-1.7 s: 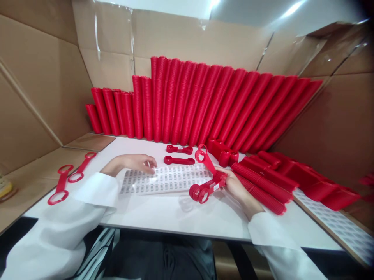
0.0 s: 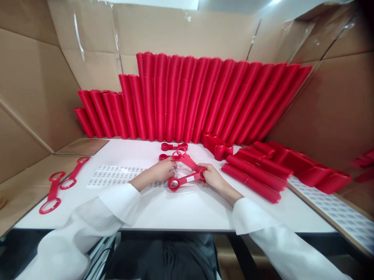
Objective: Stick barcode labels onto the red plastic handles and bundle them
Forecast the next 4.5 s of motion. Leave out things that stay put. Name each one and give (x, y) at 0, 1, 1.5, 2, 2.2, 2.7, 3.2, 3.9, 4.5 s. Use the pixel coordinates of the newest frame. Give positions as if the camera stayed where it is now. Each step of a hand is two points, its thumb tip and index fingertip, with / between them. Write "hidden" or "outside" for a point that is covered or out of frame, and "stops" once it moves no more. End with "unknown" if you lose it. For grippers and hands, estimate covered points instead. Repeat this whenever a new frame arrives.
bunch of red plastic handles: (188, 173) (185, 175) (184, 176) (182, 179) (184, 177) (184, 174) (183, 173) (182, 176) (181, 176)
white barcode label: (174, 165) (184, 164) (183, 163) (181, 163) (183, 161) (181, 172) (182, 175) (179, 176) (178, 176)
left hand: (173, 173)/(176, 172) (182, 162)/(180, 166) (181, 162)/(180, 166) (178, 154)/(172, 148) (171, 151)/(173, 148) (173, 162)/(170, 167) (172, 166)/(173, 169) (183, 161)/(182, 163) (183, 161)/(182, 164)
right hand: (203, 177)/(195, 174) (199, 177)/(190, 173) (199, 178)/(187, 172) (196, 180)/(183, 171) (197, 178)/(186, 170) (199, 177)/(189, 169) (199, 178)/(191, 173) (198, 179)/(187, 172) (198, 179)/(186, 171)

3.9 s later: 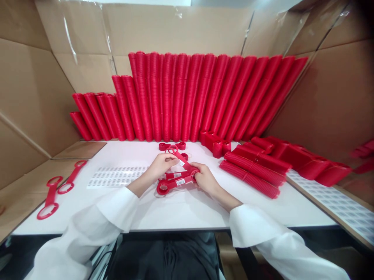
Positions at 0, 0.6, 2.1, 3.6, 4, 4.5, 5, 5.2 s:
bunch of red plastic handles: (180, 175) (179, 176) (182, 174) (177, 180) (178, 180) (177, 181) (180, 182) (188, 180)
white barcode label: (177, 175) (176, 176) (178, 175) (175, 180) (175, 180) (175, 181) (177, 183) (186, 178)
white barcode label: (178, 160) (181, 162) (178, 168) (175, 176) (175, 175) (176, 176) (176, 177) hidden
left hand: (180, 160)/(180, 162) (180, 160)/(180, 163) (165, 158)/(166, 163) (181, 163)/(179, 165) (181, 162)/(179, 165) (181, 164)/(178, 164) (179, 157)/(178, 151) (179, 159)/(179, 161)
right hand: (196, 177)/(185, 171) (195, 177)/(184, 170) (198, 177)/(187, 170) (195, 181)/(182, 175) (195, 181)/(182, 175) (195, 181)/(181, 174) (198, 180)/(183, 171) (207, 177)/(193, 169)

